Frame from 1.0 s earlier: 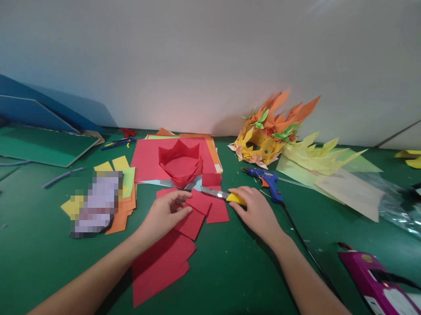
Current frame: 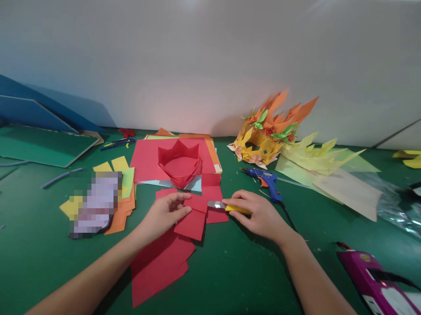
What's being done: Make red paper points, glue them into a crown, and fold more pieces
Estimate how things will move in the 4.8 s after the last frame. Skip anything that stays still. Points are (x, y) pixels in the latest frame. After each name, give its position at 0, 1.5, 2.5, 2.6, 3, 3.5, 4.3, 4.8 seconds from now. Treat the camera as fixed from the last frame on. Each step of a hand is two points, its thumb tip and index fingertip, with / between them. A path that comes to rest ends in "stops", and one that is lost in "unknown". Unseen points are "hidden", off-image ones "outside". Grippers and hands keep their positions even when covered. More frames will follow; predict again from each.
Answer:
yellow utility knife: (230, 208) (229, 207) (227, 201) (225, 199) (229, 193) stops
red paper strip: (193, 217) (197, 221) (198, 221) (197, 221) (197, 222) (199, 221) (201, 220) (185, 236)
left hand: (192, 208)/(191, 199) (196, 225)/(215, 231) (197, 226)/(207, 228) (197, 225)/(207, 227) (198, 230)/(203, 218) (203, 227)/(204, 206) (172, 192)/(182, 190) (160, 206)/(169, 200)
right hand: (231, 210)/(221, 203) (230, 208)/(221, 203) (222, 202)/(213, 199) (219, 201)/(211, 198) (226, 196)/(220, 189) (202, 221)/(196, 201) (203, 216)/(213, 188) (191, 235)/(186, 221)

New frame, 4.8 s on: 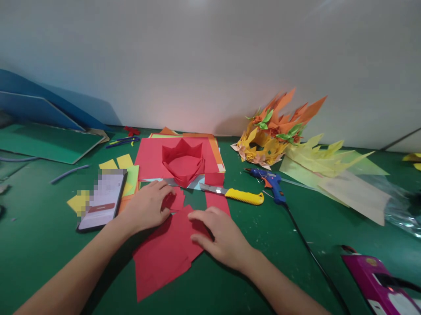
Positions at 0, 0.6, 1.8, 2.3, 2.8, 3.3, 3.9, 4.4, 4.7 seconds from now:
yellow utility knife: (234, 193) (232, 193) (245, 193) stops
red paper strip: (217, 199) (217, 199) (216, 202) (217, 205) (223, 189) (213, 203) (203, 210) (201, 213) (201, 220)
pile of red paper sheets: (162, 257) (163, 258) (162, 268) stops
left hand: (164, 204)/(172, 197) (197, 243)/(206, 218) (205, 232)/(210, 231) (202, 231)/(209, 232) (201, 232)/(214, 225) (203, 210)/(199, 199) (201, 202)/(195, 204) (203, 202)/(195, 206) (203, 204)/(199, 209)
right hand: (195, 232)/(189, 219) (229, 194)/(225, 187) (222, 194)/(218, 186) (227, 193)/(228, 195) (242, 186)/(258, 174) (228, 195)/(229, 190) (213, 205)/(213, 210) (208, 208)/(209, 200) (206, 207)/(210, 211)

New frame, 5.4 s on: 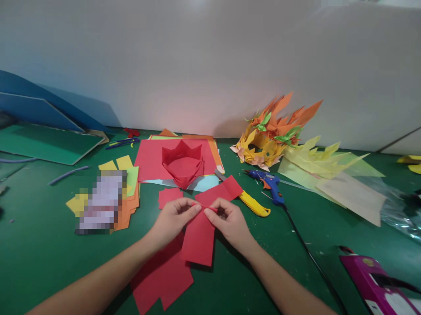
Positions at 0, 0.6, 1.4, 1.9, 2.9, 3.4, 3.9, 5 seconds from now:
yellow utility knife: (244, 195) (244, 195) (244, 195) (244, 195) (233, 201) (231, 215) (231, 215) (236, 209)
red paper strip: (199, 236) (198, 238) (212, 221) (197, 231) (191, 213) (193, 223) (193, 221) (190, 220)
left hand: (204, 206)/(200, 212) (201, 212)/(200, 214) (190, 201)/(187, 202) (197, 203)/(189, 209) (185, 208)/(191, 192) (188, 215)/(198, 205) (202, 231)/(205, 209) (198, 234)/(199, 220)
right hand: (204, 211)/(214, 217) (204, 214)/(207, 216) (223, 204)/(226, 212) (219, 207)/(222, 215) (242, 204)/(226, 194) (242, 216)/(223, 211) (236, 218)/(222, 213) (239, 213)/(224, 206)

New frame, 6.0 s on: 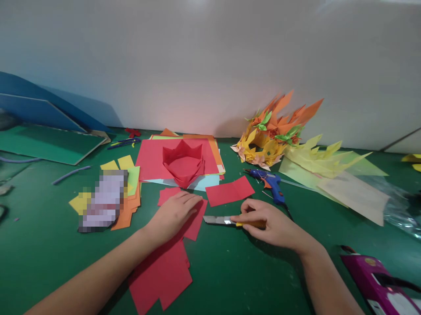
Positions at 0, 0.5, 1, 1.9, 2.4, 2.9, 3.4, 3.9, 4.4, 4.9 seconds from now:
yellow utility knife: (237, 222) (233, 220) (232, 217) (228, 213) (227, 209) (228, 207) (229, 200) (232, 204) stops
red paper strip: (195, 219) (196, 227) (196, 225) (196, 226) (196, 226) (196, 226) (198, 226) (195, 234) (197, 227) (176, 263)
pile of red paper sheets: (160, 271) (156, 275) (155, 276) (155, 276) (155, 276) (155, 276) (155, 276) (148, 278) (145, 276) (145, 276)
left hand: (195, 208)/(203, 203) (192, 210)/(203, 210) (187, 216)/(193, 222) (186, 221)/(195, 223) (185, 224)/(198, 220) (194, 222)/(197, 225) (198, 226)/(206, 206) (195, 214)/(199, 218) (180, 191)/(181, 191) (182, 198)/(174, 185)
right hand: (244, 224)/(227, 221) (238, 223)/(223, 218) (237, 219)/(222, 214) (229, 217)/(214, 210) (225, 215)/(212, 209) (227, 212)/(214, 206) (231, 205)/(222, 195) (209, 219)/(202, 202) (208, 217)/(211, 204) (202, 227)/(192, 216)

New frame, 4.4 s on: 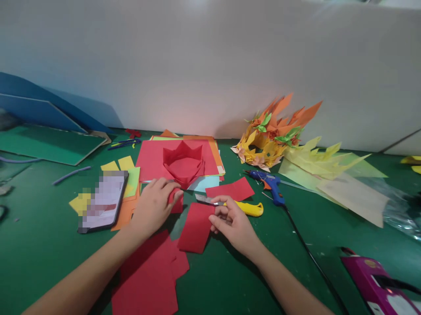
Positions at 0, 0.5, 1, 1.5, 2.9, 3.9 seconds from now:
red paper strip: (197, 227) (176, 264) stops
red paper strip: (230, 192) (230, 192) (230, 186) (211, 217) (202, 235) (194, 233)
left hand: (180, 191)/(181, 191) (182, 199)/(174, 186) (197, 216)/(194, 221) (195, 207)/(197, 192) (203, 210)/(200, 214) (195, 209)/(193, 213)
right hand: (208, 218)/(211, 205) (202, 227)/(192, 217) (247, 190)/(242, 184) (222, 206)/(225, 193) (207, 216)/(206, 212) (216, 215)/(219, 219)

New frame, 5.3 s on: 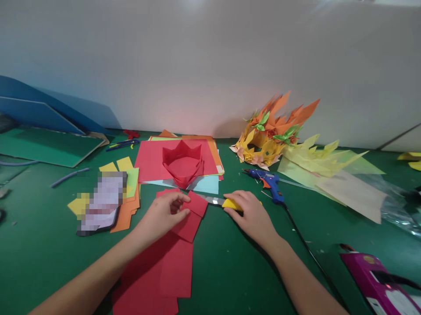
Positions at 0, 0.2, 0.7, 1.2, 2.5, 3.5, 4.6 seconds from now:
yellow utility knife: (230, 204) (236, 198) (233, 212) (233, 211) (230, 204) (235, 192) (239, 193)
red paper strip: (190, 217) (190, 217) (193, 214) (197, 220) (198, 220) (198, 220) (192, 217)
left hand: (189, 210)/(189, 205) (188, 213)/(190, 206) (195, 210)/(191, 199) (196, 219)/(200, 215) (195, 220)/(205, 222) (199, 226)/(204, 206) (193, 210)/(196, 209)
right hand: (227, 206)/(223, 198) (234, 202)/(226, 194) (233, 215)/(222, 209) (232, 214)/(224, 207) (227, 206)/(219, 201) (232, 194)/(226, 186) (198, 240)/(196, 231)

